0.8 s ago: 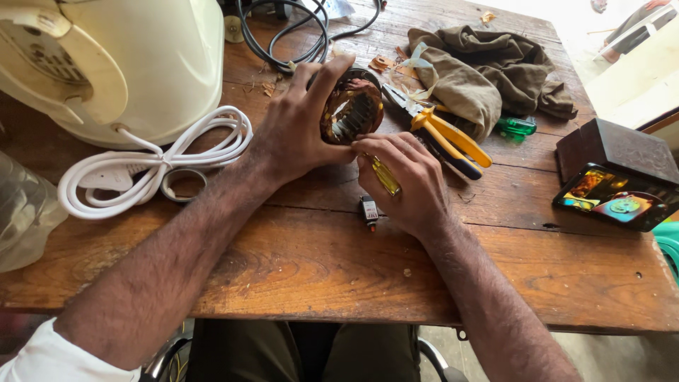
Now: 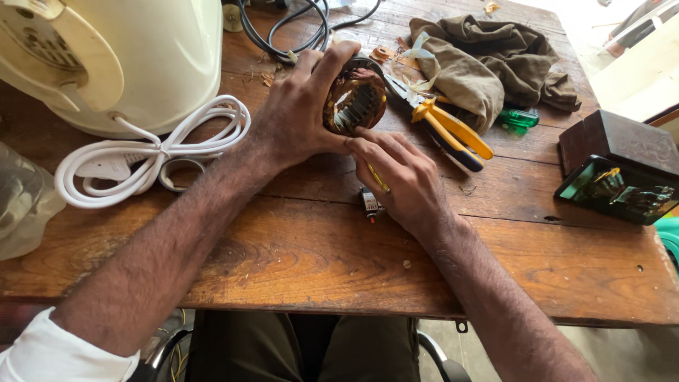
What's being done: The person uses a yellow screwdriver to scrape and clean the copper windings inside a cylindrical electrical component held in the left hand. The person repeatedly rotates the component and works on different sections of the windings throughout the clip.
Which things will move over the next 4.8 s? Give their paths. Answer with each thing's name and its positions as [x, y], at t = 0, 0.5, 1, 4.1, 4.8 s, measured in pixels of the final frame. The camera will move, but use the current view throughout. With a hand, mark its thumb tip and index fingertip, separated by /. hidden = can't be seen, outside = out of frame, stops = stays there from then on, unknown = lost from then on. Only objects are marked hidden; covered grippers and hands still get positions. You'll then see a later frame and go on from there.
cylindrical motor stator with copper windings: [354, 98] [353, 95] [341, 92] [353, 107] [365, 105]
yellow screwdriver: [375, 174] [371, 171] [399, 157] hidden [425, 184]
left hand: [372, 145]/[353, 46] [369, 148]/[350, 43] [350, 129]/[335, 34] [358, 130]/[359, 72] [369, 132]/[376, 68]
right hand: [358, 159]/[352, 139] [356, 160]/[353, 139] [386, 139]/[389, 133] [277, 306]/[269, 311] [404, 152]/[405, 162]

